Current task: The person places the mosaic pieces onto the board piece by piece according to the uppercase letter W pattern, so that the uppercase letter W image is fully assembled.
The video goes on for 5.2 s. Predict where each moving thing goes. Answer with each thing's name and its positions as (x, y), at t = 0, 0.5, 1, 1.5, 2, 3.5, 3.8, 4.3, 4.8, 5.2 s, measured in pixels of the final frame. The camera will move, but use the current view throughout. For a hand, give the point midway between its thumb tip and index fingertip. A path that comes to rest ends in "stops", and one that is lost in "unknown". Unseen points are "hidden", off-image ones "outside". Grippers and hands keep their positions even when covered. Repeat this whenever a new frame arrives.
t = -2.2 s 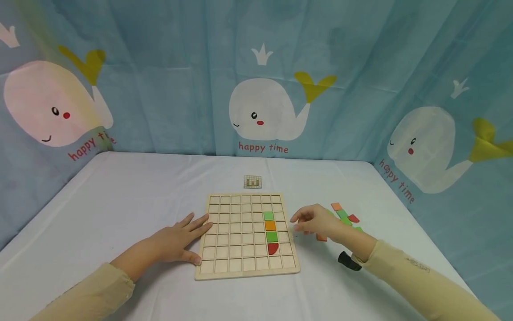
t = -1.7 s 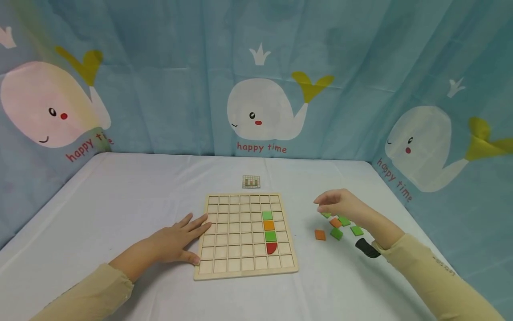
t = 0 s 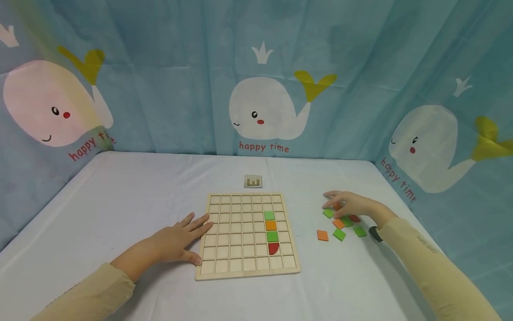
lime green square tile: (328, 213) (328, 212) (326, 205) (316, 204) (305, 207) (273, 236) (269, 237) (266, 240) (263, 246) (261, 250)
right hand: (323, 215) (324, 214) (323, 207) (313, 204) (303, 207) (268, 236) (265, 236) (261, 239) (256, 245) (255, 250)

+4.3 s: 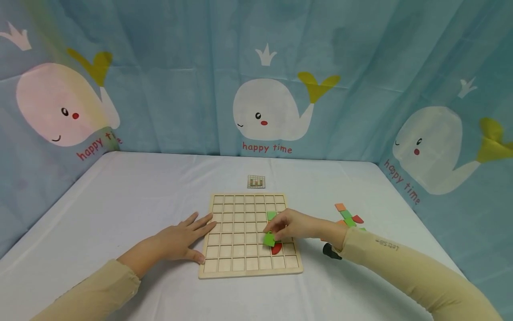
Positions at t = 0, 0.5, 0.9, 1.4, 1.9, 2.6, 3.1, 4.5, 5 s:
lime green square tile: (269, 240) (266, 246) stops
right hand: (263, 239) (259, 245) (258, 249) (258, 245) (279, 225) (309, 230) (319, 238) (323, 236) (320, 232)

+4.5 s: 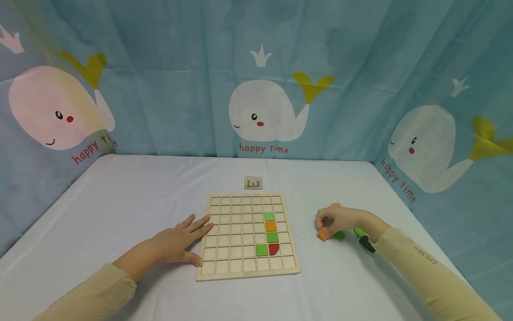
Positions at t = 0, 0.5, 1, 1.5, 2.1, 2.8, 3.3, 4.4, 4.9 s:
orange square tile: (323, 234) (319, 232) (308, 220) (297, 219) (284, 229) (271, 234) (261, 239) (250, 250) (249, 251)
right hand: (320, 236) (317, 231) (304, 220) (290, 219) (279, 231) (265, 234) (257, 238) (242, 250) (244, 246)

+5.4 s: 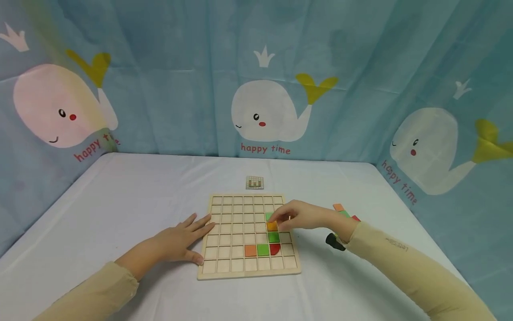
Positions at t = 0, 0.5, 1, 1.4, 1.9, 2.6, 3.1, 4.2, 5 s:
mint green square tile: (344, 213) (344, 213) (344, 213) (344, 213) (344, 213) (344, 213) (343, 214) (341, 210) (343, 201)
right hand: (268, 228) (293, 212) (310, 204) (323, 199) (337, 205) (341, 216) (340, 217) (339, 214) (339, 205)

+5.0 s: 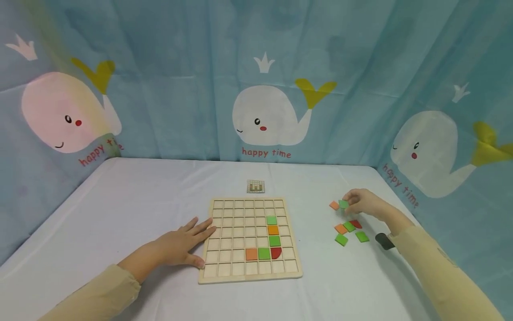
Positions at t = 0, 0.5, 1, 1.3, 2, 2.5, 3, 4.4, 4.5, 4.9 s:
mint green square tile: (343, 204) (327, 203) (311, 206) (300, 210) (277, 224) (262, 235) (254, 238) (251, 242) stops
right hand: (340, 208) (324, 202) (307, 205) (297, 210) (273, 224) (257, 235) (248, 238) (258, 233) (261, 232) (279, 216)

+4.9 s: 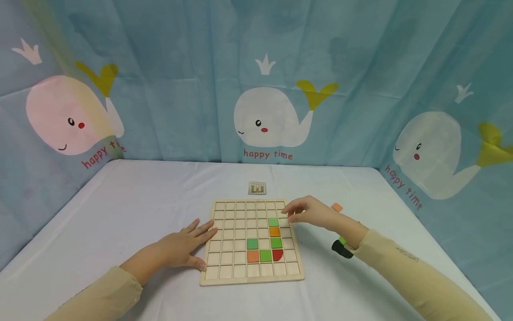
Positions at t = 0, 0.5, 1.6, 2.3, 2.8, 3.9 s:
right hand: (281, 218) (301, 204) (326, 197) (331, 203) (334, 208) (334, 211)

